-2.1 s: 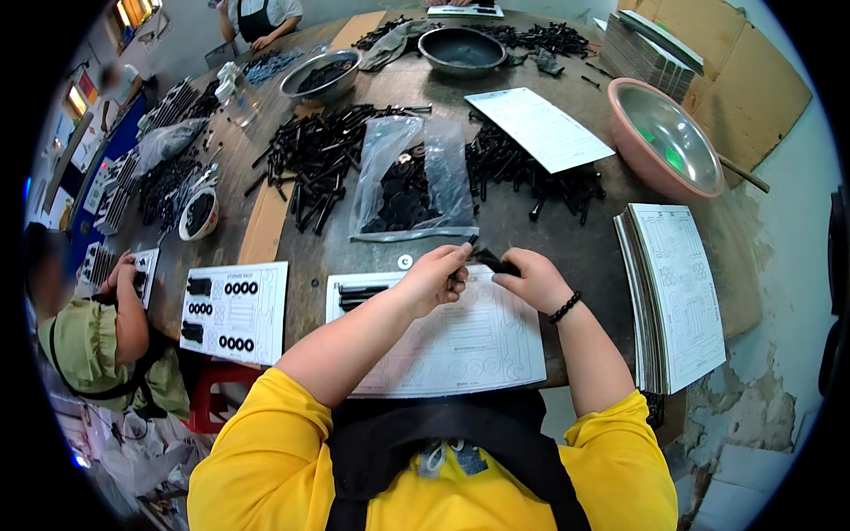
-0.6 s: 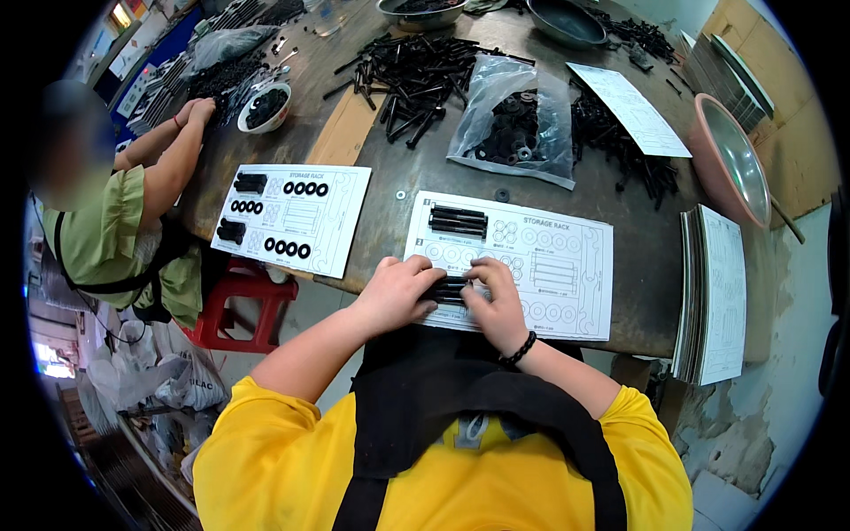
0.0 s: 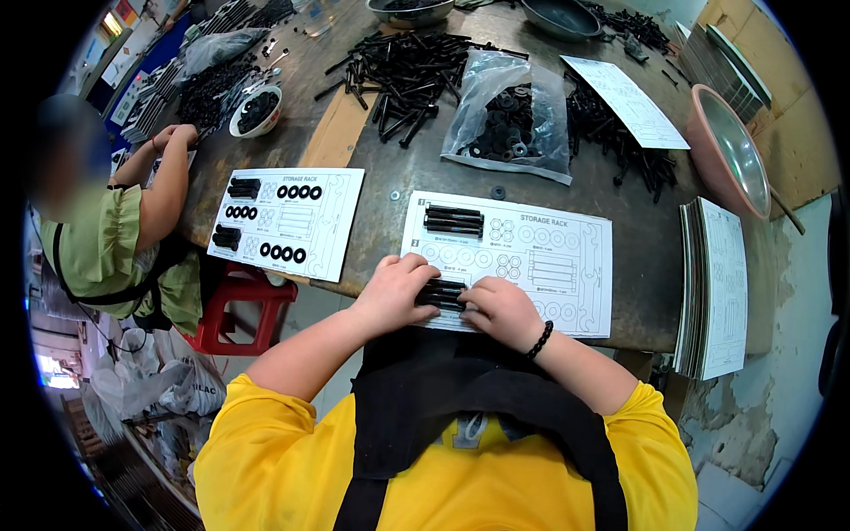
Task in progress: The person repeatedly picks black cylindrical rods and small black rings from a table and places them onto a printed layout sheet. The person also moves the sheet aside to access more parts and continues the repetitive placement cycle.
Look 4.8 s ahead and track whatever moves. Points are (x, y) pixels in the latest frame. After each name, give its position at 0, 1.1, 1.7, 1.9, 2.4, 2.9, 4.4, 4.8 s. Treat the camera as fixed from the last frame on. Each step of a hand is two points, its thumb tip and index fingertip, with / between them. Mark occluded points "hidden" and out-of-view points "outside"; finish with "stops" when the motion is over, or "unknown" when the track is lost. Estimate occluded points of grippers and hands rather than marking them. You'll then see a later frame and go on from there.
black washer: hidden hidden hidden hidden (535, 162) (557, 236) stops
left hand: (430, 313)/(438, 275) (419, 275)/(414, 274) (486, 195)/(494, 185) (488, 187)/(495, 179) (491, 153)/(490, 143) (499, 161)/(493, 156) (499, 242)/(517, 237) (488, 168)/(498, 153)
right hand: (465, 313)/(464, 301) (465, 321)/(466, 317) (515, 151)/(520, 141) (507, 153)/(516, 144) (532, 164)/(537, 161) (555, 236)/(557, 231) (574, 251)/(570, 246) (558, 197)/(556, 186)

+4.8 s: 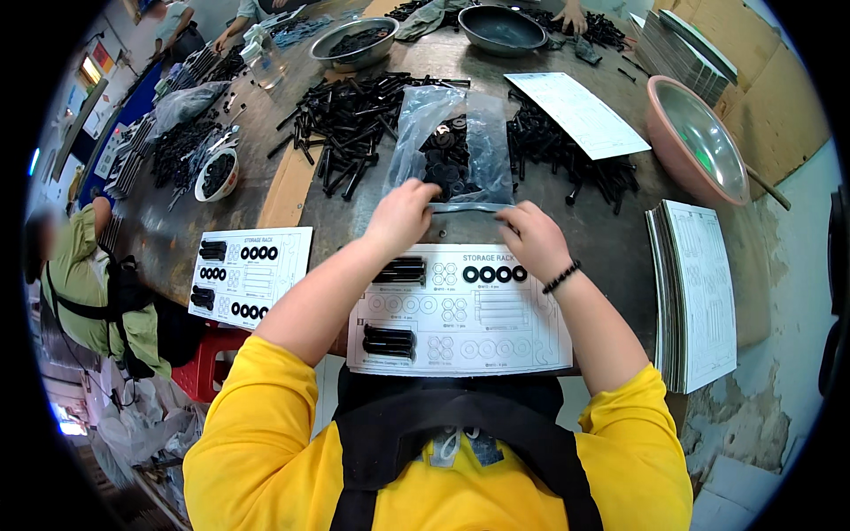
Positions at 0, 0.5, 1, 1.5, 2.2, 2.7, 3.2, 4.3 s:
black washer: hidden hidden hidden (439, 240) (412, 307) stops
left hand: (428, 210)/(437, 193) (437, 173)/(433, 157) (427, 159)/(423, 151) (386, 262)/(387, 252) (372, 311)/(390, 302) (357, 313)/(375, 304) (361, 292)/(375, 281) (426, 178)/(429, 163)
right hand: (503, 230)/(500, 219) (450, 181)/(461, 170) (466, 162)/(469, 156) (448, 244)/(451, 240) (432, 314)/(419, 307) (446, 312)/(438, 308) (457, 276)/(449, 269) (461, 164)/(458, 156)

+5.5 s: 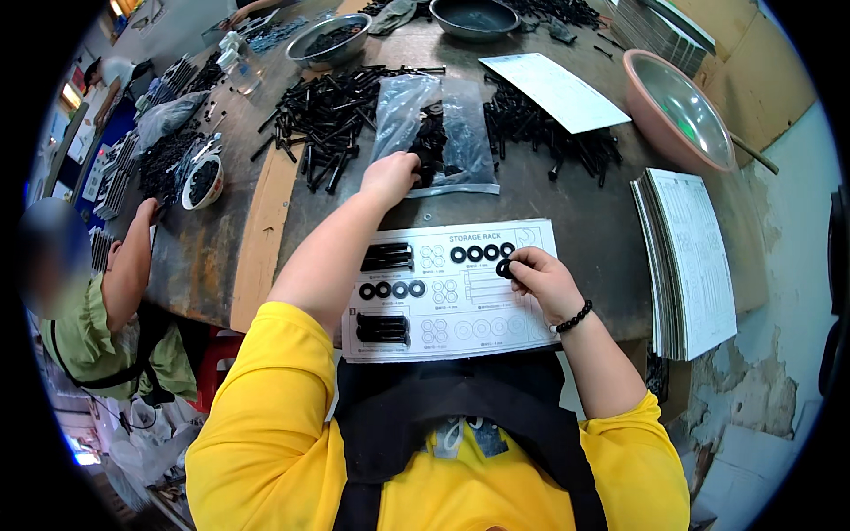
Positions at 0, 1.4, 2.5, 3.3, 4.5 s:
printed layout sheet: (449, 292) (449, 292) (447, 293) (336, 305) (233, 295)
black washer: (505, 268) (497, 327) stops
left hand: (415, 179)/(416, 167) (447, 341)/(464, 331) (348, 351)/(341, 338) (230, 345)/(241, 336) (195, 335)/(191, 330)
right hand: (511, 265)/(505, 262) (527, 332)/(517, 325) (562, 297)/(552, 281) (429, 327)/(413, 309) (444, 221)/(446, 213)

